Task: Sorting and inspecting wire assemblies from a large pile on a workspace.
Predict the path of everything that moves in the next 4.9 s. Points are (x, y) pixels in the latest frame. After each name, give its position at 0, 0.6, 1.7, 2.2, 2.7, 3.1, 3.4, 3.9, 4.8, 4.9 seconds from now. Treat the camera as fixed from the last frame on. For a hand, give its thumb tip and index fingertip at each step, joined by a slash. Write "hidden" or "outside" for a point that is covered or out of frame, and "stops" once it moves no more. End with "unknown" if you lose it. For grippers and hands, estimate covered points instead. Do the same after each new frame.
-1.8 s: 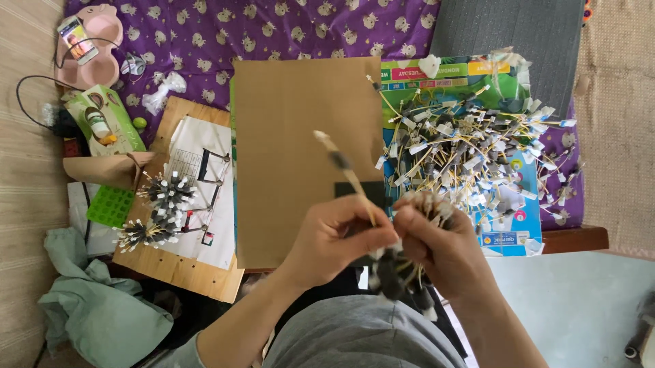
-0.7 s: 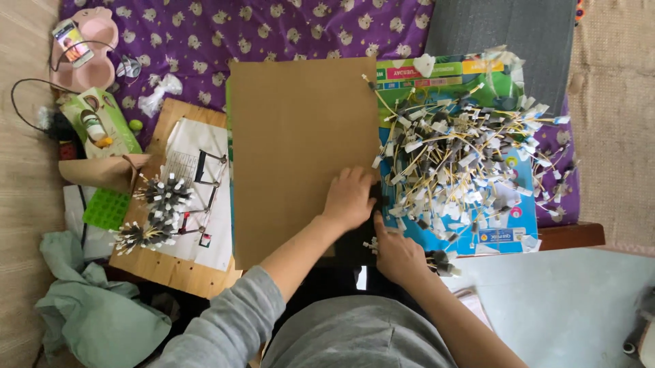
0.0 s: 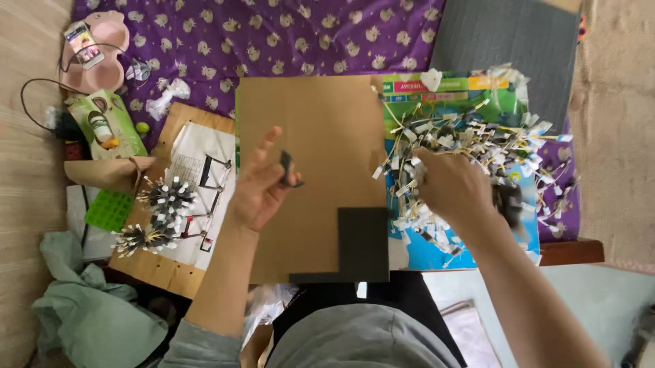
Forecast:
bundle of foam-wrapped wires: (491, 196) (577, 176) (424, 250) (422, 249) (425, 254) (427, 264) (433, 285) (434, 259) (428, 266) (424, 266)
yellow wire with white connectors: hidden hidden (365, 179) (363, 182) (367, 187) (344, 212) (356, 275) (372, 193) (343, 210) (338, 219)
dark grey foam strip: (288, 170) (303, 198) (390, 204) (389, 203) (388, 214) (390, 220) (378, 239) (400, 216) (394, 213) (392, 215)
left hand: (281, 167)/(274, 130) (304, 195)/(311, 188) (393, 206)/(387, 212) (389, 207)/(385, 215) (394, 201)/(388, 215) (376, 238)/(387, 223) (359, 216)/(385, 200) (397, 252)/(404, 242) (391, 239)/(399, 188) (390, 240)/(396, 191)
right hand: (430, 185)/(418, 166) (579, 118)/(606, 134) (408, 212)/(412, 206) (409, 216)/(414, 210) (389, 233)/(401, 228) (432, 228)/(426, 222) (406, 262)/(408, 258) (426, 214)/(440, 219) (418, 224)/(417, 220) (417, 221)/(412, 223)

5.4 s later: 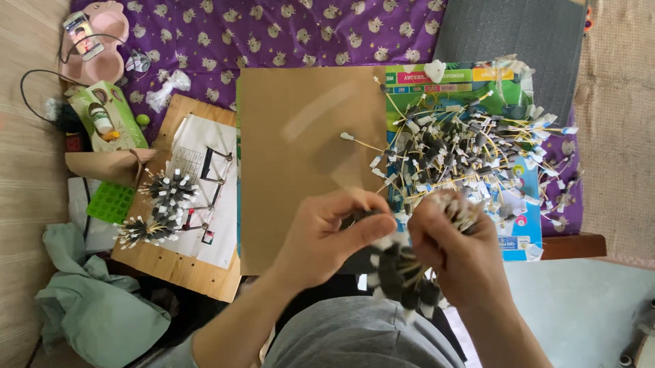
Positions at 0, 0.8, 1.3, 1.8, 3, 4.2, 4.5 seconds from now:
bundle of foam-wrapped wires: (422, 256) (433, 245) (413, 247) (385, 255) (400, 252) (412, 256) (406, 271)
yellow wire with white connectors: (369, 146) (375, 152) (360, 183) (343, 218) (342, 180) (336, 199) (315, 241)
dark grey foam strip: (324, 269) (324, 269) (324, 269) (324, 261) (361, 217) (365, 238) (351, 231)
brown backing sheet with foam pad: (312, 171) (312, 171) (312, 171) (307, 158) (303, 154) stops
left hand: (394, 230)/(390, 235) (359, 156)/(364, 151) (379, 198)/(378, 190) (322, 266)/(326, 252) (365, 219)/(355, 212) (331, 256)/(368, 245) (344, 214)/(360, 202)
right hand: (426, 208)/(424, 217) (434, 203)/(427, 191) (398, 208)/(391, 209) (359, 247)/(357, 242) (386, 223)/(388, 215) (399, 233)/(403, 225) (379, 260)/(384, 254)

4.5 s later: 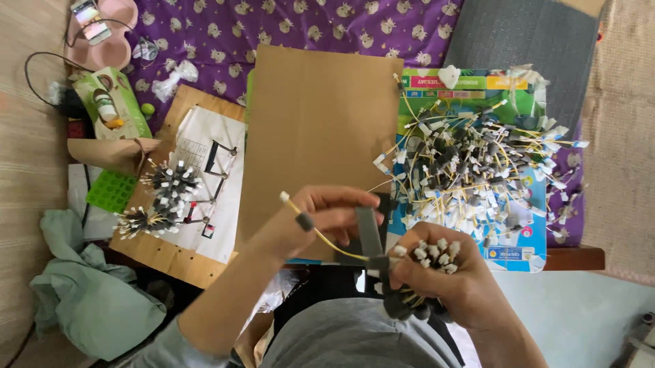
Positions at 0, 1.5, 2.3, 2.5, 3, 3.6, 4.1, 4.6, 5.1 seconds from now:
bundle of foam-wrapped wires: (422, 278) (420, 269) (419, 270) (421, 268) (431, 261) (419, 268) (425, 258) (427, 263) (413, 251)
yellow wire with white connectors: (327, 242) (354, 183) (342, 202) (344, 205) (333, 211) (345, 221) hidden hidden hidden
dark grey foam strip: (369, 235) (398, 217) (393, 227) (402, 215) (389, 214) (401, 227) hidden hidden hidden
left hand: (360, 217)/(376, 205) (372, 238)/(387, 235) (390, 234)/(393, 224) (393, 235)/(402, 194) (386, 210)/(392, 180) (404, 246)/(411, 208) (407, 289)/(381, 301) (399, 232)/(376, 242) (363, 200)/(359, 203)
right hand: (394, 266)/(399, 260) (426, 223)/(435, 219) (417, 232)/(427, 229) (419, 233)/(427, 227) (404, 242)/(414, 238) (422, 221)/(420, 240) (456, 213)/(416, 200) (417, 221)/(415, 209) (399, 213)/(398, 206)

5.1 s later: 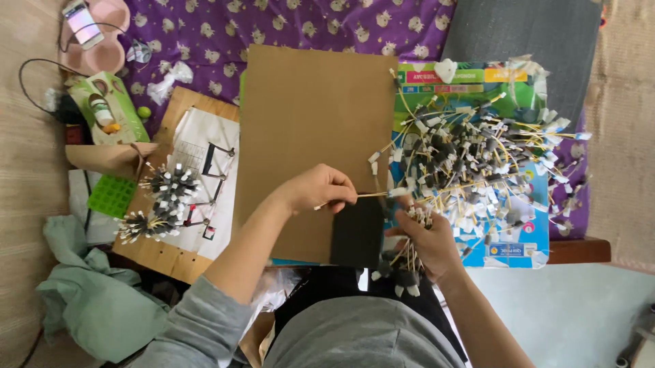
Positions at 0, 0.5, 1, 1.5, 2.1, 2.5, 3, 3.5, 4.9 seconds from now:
bundle of foam-wrapped wires: (409, 250) (415, 266) (399, 270) (394, 271) (412, 257) (419, 263) (419, 266) (428, 265) (425, 289)
yellow wire with white connectors: (363, 195) (353, 246) (344, 284) (346, 285) (359, 196) (354, 189) (350, 195) (370, 193) (321, 284)
yellow wire with white connectors: (377, 182) (377, 182) (336, 162) (328, 168) stops
dark grey foam strip: (360, 196) (360, 196) (360, 196) (376, 203) (370, 222) (386, 227) (386, 234) (370, 256) (379, 261)
left hand: (357, 200)/(354, 203) (363, 224)/(364, 231) (345, 171)/(347, 163) (385, 207)/(379, 197) (373, 233)/(369, 183) (388, 224)/(379, 229) (390, 227)/(382, 235) (383, 224)/(375, 233) (368, 215)/(386, 207)
right hand: (395, 213)/(393, 205) (391, 241)/(387, 241) (366, 264)/(373, 220) (360, 266)/(373, 222) (404, 214)/(398, 207) (406, 227)/(415, 227) (406, 234)/(417, 232) (411, 230)/(424, 234) (403, 273)/(407, 268)

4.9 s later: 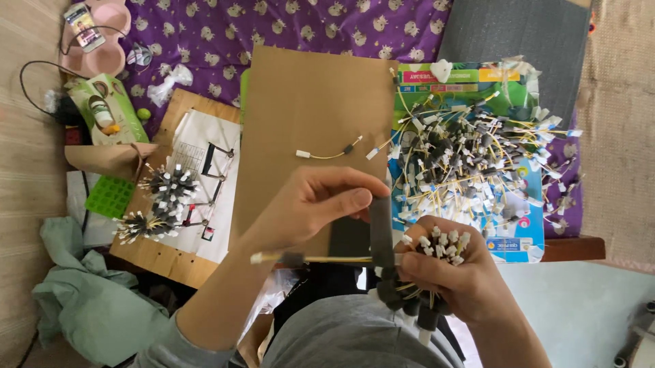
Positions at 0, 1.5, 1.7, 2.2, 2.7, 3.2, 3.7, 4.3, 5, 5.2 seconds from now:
bundle of foam-wrapped wires: (425, 274) (433, 260) (434, 262) (422, 270) (427, 258) (415, 237) (418, 258) (429, 242) (404, 267) (402, 265)
yellow wire with white connectors: (325, 260) (342, 205) (336, 208) (347, 216) hidden hidden hidden hidden hidden hidden
yellow wire with white connectors: (329, 157) (329, 157) (329, 157) (329, 157) (329, 157) (329, 157) (329, 157) (337, 157) (362, 182) (371, 191)
dark grey foam strip: (382, 233) (406, 213) (404, 219) (408, 221) hidden hidden hidden hidden hidden hidden
dark grey foam strip: hidden hidden hidden hidden (359, 205) (359, 205) (359, 205) (359, 205) (371, 212) (363, 205)
left hand: (369, 201)/(386, 193) (388, 229)/(392, 158) (388, 215)/(400, 168) (405, 245)/(401, 179) (413, 264)/(398, 276) (421, 260)/(395, 228) (416, 264)/(416, 292) (336, 166)/(336, 161) (371, 222)/(375, 209) (369, 207)/(366, 204)
right hand: (403, 258)/(407, 254) (423, 227)/(430, 227) (422, 235)/(429, 230) (434, 213)/(428, 226) (478, 203)/(427, 200) (418, 202)/(413, 202) (415, 240)/(412, 191) (415, 206)/(408, 193) (391, 232)/(387, 230) (391, 232)/(388, 226)

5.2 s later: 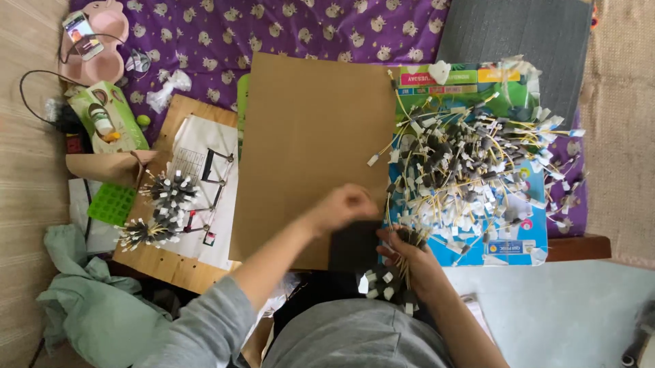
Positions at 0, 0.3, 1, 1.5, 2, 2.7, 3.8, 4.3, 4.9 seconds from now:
bundle of foam-wrapped wires: (402, 268) (402, 265) (423, 267) (422, 268) (436, 290) (448, 271) (444, 272) (433, 272) (429, 256)
yellow wire with white connectors: (369, 194) (384, 209) (372, 186) (377, 186) (339, 250) (377, 210) (340, 229) (374, 250) hidden
dark grey foam strip: (360, 210) (310, 176) (389, 226) (385, 228) (380, 242) (408, 236) (396, 240) hidden hidden
left hand: (368, 211)/(365, 208) (302, 166)/(311, 156) (393, 227)/(383, 223) (393, 225)/(380, 221) (373, 225)/(387, 218) (398, 257)/(408, 254) (397, 260)/(415, 219) (396, 262)/(373, 274) (384, 161)/(375, 161)
right hand: (391, 235)/(388, 229) (393, 232)/(390, 229) (408, 232)/(407, 221) (399, 238)/(405, 231) (420, 255)/(410, 251) (427, 224)/(433, 235) (421, 235)/(426, 243) (415, 234)/(418, 235) (412, 225)/(406, 209)

